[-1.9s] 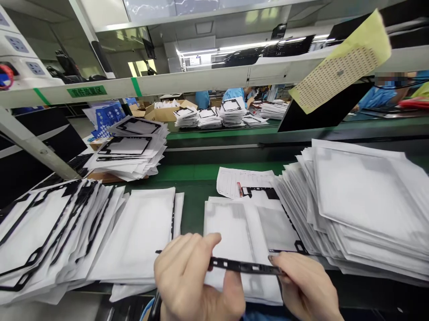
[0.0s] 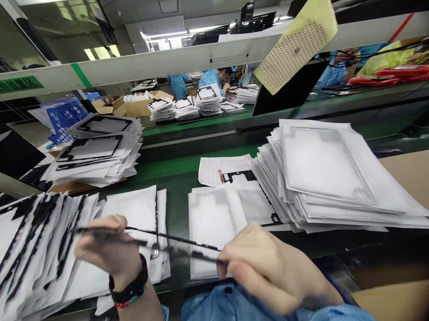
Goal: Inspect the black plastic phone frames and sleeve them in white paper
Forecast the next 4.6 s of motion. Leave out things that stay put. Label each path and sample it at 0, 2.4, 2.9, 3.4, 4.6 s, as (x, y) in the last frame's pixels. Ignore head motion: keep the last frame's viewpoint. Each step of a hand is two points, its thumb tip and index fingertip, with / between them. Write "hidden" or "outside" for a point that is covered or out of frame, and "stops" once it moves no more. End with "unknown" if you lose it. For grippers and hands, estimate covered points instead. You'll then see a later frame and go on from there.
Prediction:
black plastic frame: (164, 245) (228, 208) (164, 221) (191, 184) (115, 235)
left hand: (94, 219)/(121, 217) (165, 226)/(166, 212) (133, 234)/(150, 231) (173, 209)/(176, 202) (190, 226)/(188, 215)

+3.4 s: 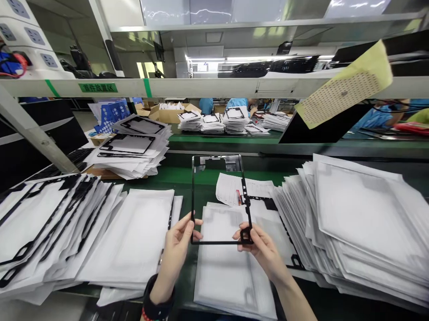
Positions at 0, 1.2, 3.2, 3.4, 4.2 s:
black plastic frame: (220, 200) (136, 230) hidden hidden hidden
black plastic frame: hidden hidden (269, 266) (267, 263) (245, 288)
white paper sleeve: (227, 257) (229, 246) (139, 238) stops
left hand: (197, 219)/(198, 213) (206, 242)/(202, 229) unknown
right hand: (250, 227)/(239, 230) (259, 245)/(253, 240) (270, 262)/(262, 264) (273, 263)/(263, 262) (291, 285)/(266, 271)

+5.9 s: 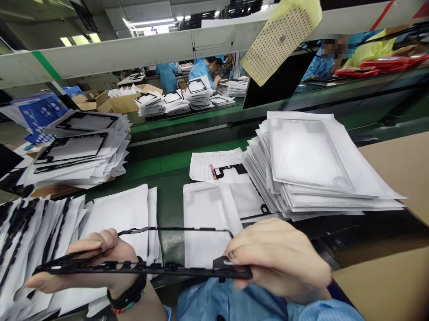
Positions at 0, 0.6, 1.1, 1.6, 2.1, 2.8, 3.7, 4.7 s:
black plastic frame: (151, 256) (189, 198) (197, 207) (218, 201) (205, 205) (196, 168) (171, 186) (99, 238)
white paper sleeve: (209, 223) (209, 223) (209, 223) (209, 223) (209, 223) (209, 223) (209, 223) (195, 212)
right hand: (242, 284)/(222, 263) (232, 193)/(225, 194) (289, 218)/(250, 189) (286, 209)/(256, 185) (268, 198)/(239, 184) (229, 197)/(218, 193) (217, 203)/(219, 208) (228, 213)/(223, 203)

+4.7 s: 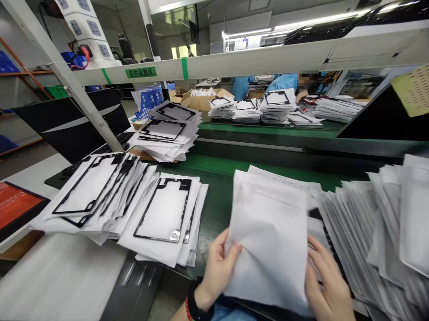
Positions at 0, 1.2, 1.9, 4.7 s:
black plastic frame: hidden (323, 276) (331, 310) (265, 277)
white paper sleeve: (268, 241) (161, 218) stops
left hand: (241, 240)/(239, 228) (263, 278)/(284, 238) outside/(323, 298) unknown
right hand: (291, 260)/(285, 244) (317, 282)/(327, 278) (302, 274)/(303, 271) outside

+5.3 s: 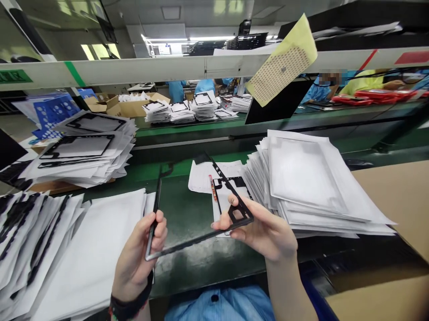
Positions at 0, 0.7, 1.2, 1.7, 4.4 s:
black plastic frame: (194, 205) (201, 211) (198, 210) (161, 227) (123, 227)
white paper sleeve: (312, 174) (312, 174) (312, 174) (312, 174) (311, 159)
left hand: (158, 212)/(156, 218) (155, 229)/(150, 213) (138, 238)/(149, 227) (142, 258)/(156, 241) (173, 232)/(170, 224)
right hand: (249, 206)/(235, 206) (326, 284)/(241, 200) (281, 214)/(240, 192) (231, 191)/(205, 202) (356, 176)/(351, 174)

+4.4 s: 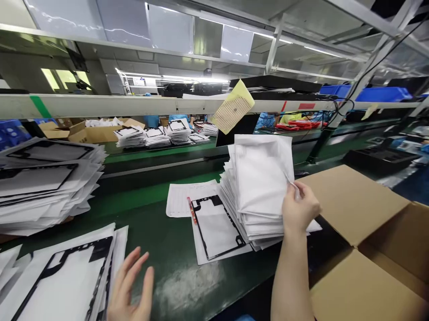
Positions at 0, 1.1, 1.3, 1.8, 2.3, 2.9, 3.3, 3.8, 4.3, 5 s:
black plastic frame: hidden (261, 183) (263, 167) (215, 204) (186, 254) (194, 209) (203, 223) (202, 224) (167, 237) (166, 241)
white paper sleeve: (265, 174) (249, 181) (247, 161) (196, 202) outside (76, 294) stops
left hand: (150, 268)/(146, 259) (235, 190)/(232, 187) (234, 182)/(229, 182) (164, 223)/(161, 224) outside (155, 218)/(173, 217) (167, 235)/(178, 225) (171, 230)/(180, 217) (151, 242)/(156, 223) (152, 240)/(152, 244)
right hand: (291, 185)/(289, 183) (259, 193)/(259, 192) (264, 198)/(259, 197) (232, 215)/(226, 208) (212, 234)/(209, 257) (195, 214)/(190, 219) (199, 213)/(199, 217) (199, 213)/(197, 217) (201, 220)/(190, 224) (202, 219)/(188, 224)

